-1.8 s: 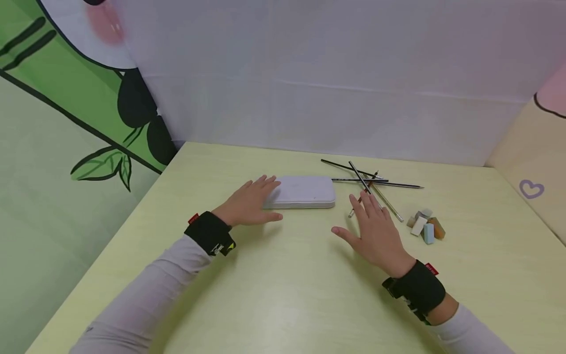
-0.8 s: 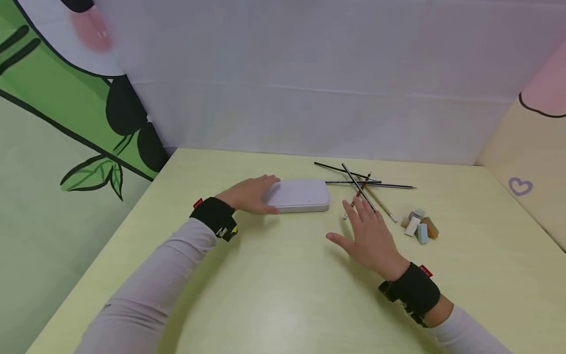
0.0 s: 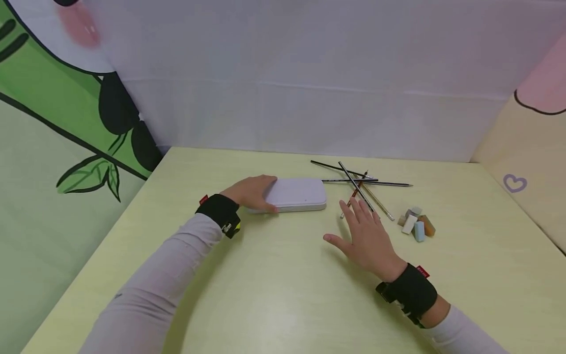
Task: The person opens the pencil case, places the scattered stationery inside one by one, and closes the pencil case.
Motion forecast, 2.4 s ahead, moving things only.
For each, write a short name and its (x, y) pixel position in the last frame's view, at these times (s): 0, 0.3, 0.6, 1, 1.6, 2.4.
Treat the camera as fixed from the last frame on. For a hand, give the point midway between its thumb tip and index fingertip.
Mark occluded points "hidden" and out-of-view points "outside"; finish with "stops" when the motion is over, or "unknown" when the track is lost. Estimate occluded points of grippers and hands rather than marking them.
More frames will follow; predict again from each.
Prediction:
white plastic pencil case: (287, 195) (286, 198) (285, 199) (288, 192) (296, 182) (299, 174)
left hand: (269, 194) (268, 197) (268, 198) (267, 193) (276, 189) (280, 186)

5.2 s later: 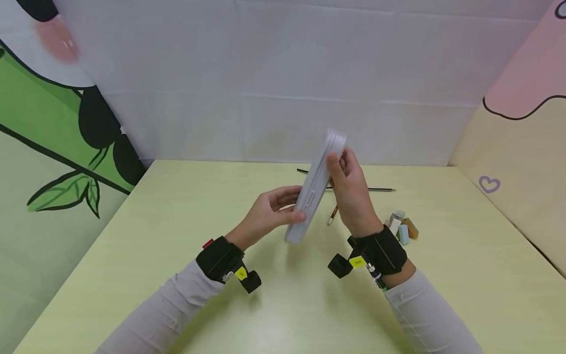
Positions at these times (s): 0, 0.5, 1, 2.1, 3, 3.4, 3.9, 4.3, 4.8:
white plastic pencil case: (316, 186) (315, 198) (320, 204) (322, 207) (324, 211) (327, 210) (329, 212) (331, 214) (329, 219)
left hand: (297, 201) (299, 212) (304, 218) (304, 220) (301, 222) (297, 221) (294, 223) (295, 224) (290, 230)
right hand: (323, 149) (317, 159) (318, 168) (320, 169) (331, 172) (342, 168) (355, 167) (365, 168) (371, 173)

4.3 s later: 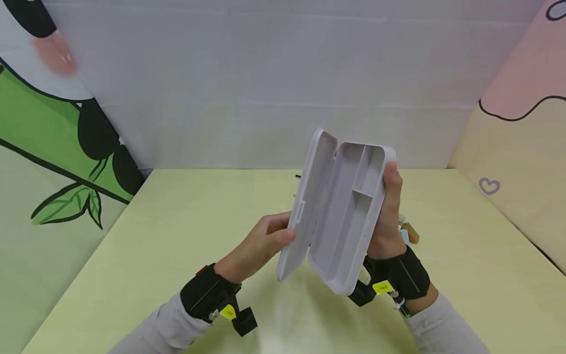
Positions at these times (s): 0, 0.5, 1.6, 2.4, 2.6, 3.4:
white plastic pencil case: (333, 210) (332, 215) (322, 214) (318, 216) (315, 217) (311, 220)
left hand: (298, 222) (294, 228) (270, 212) (262, 207) (259, 206) (258, 199)
right hand: (363, 164) (369, 167) (376, 170) (376, 173) (375, 172) (371, 173)

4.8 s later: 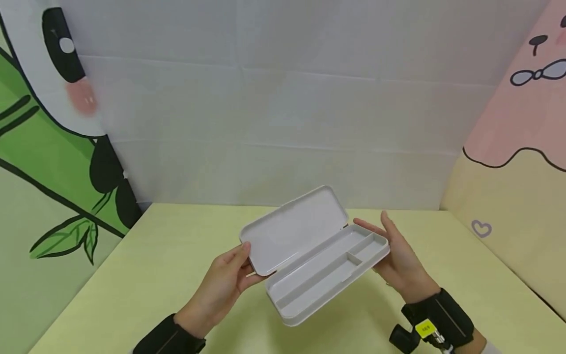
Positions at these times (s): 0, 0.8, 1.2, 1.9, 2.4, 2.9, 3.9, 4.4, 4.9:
white plastic pencil case: (311, 253) (307, 275) (304, 280) (297, 283) stops
right hand: (359, 215) (333, 250) (331, 258) (324, 264) (329, 267) (365, 243) (400, 272) (397, 277) (401, 273)

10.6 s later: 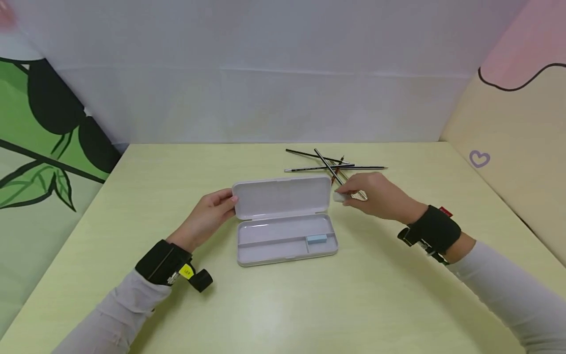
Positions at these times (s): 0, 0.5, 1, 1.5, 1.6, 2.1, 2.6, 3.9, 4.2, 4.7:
pale gray-green eraser: (341, 197) (322, 230) (317, 242) stops
white eraser: (387, 206) (387, 206) (387, 206) (387, 206) (387, 206) (387, 206) hidden (379, 207) (363, 211) (331, 236)
right hand: (332, 201) (314, 233) (311, 245) (308, 246) (308, 245) (314, 237) (357, 205) (369, 207) (352, 213) (329, 230)

